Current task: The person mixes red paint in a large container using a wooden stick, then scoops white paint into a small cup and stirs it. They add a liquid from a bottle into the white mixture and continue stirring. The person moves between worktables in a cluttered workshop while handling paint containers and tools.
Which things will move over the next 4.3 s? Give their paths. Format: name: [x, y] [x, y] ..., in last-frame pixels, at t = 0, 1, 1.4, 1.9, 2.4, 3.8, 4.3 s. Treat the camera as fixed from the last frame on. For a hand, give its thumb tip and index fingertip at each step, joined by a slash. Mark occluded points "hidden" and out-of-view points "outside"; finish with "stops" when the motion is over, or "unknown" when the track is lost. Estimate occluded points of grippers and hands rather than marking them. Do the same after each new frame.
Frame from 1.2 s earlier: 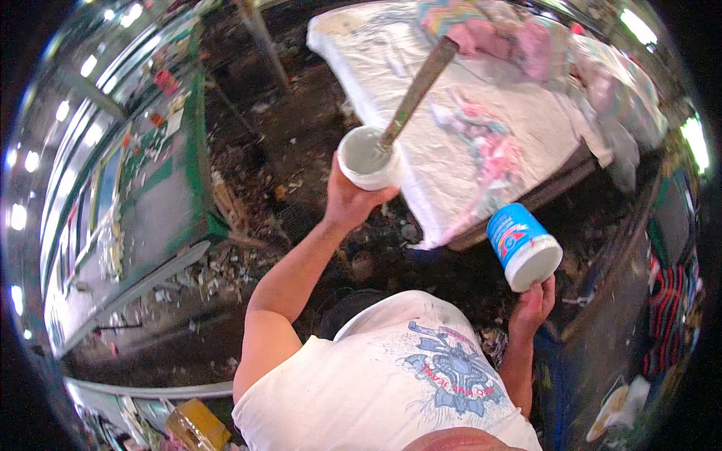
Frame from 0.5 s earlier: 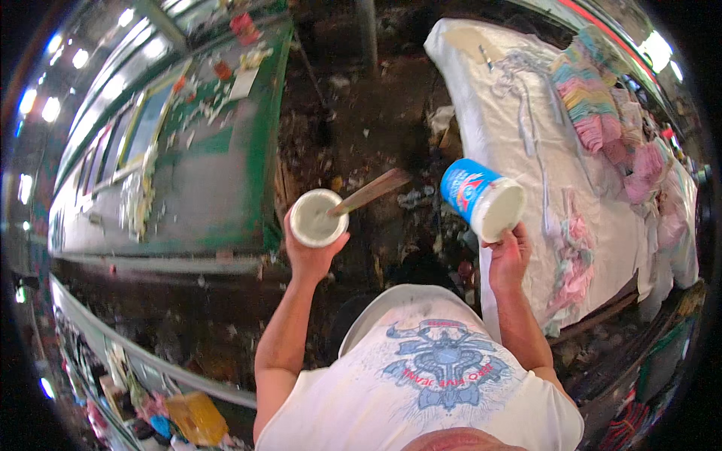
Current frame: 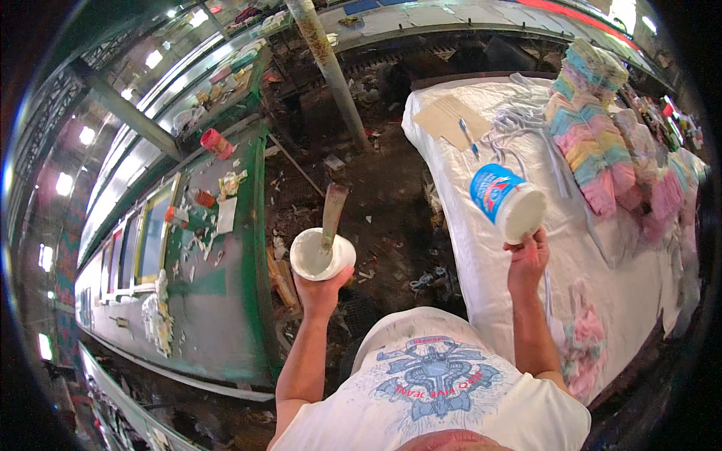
white plastic cup: [323, 255] [327, 105] [374, 65] [422, 35] [488, 27] [624, 70] [653, 99]
white tub with blue label: [509, 203] [440, 74] [449, 61] [467, 55] [527, 47] [644, 100] [649, 113]
wooden stirring stick: [333, 215] [347, 87] [391, 59] [437, 19] [509, 20] [635, 81] [660, 108]
left hand: [351, 267]/[318, 242] [338, 114]/[328, 100] [378, 74]/[376, 62] [424, 43]/[426, 33] [488, 32]/[491, 27] [621, 73]/[626, 67] [649, 100]/[655, 100]
right hand: [526, 231]/[523, 220] [452, 83]/[451, 81] [457, 69]/[460, 67] [471, 61]/[476, 61] [527, 50]/[530, 52] [642, 98]/[647, 102] [650, 112]/[653, 118]

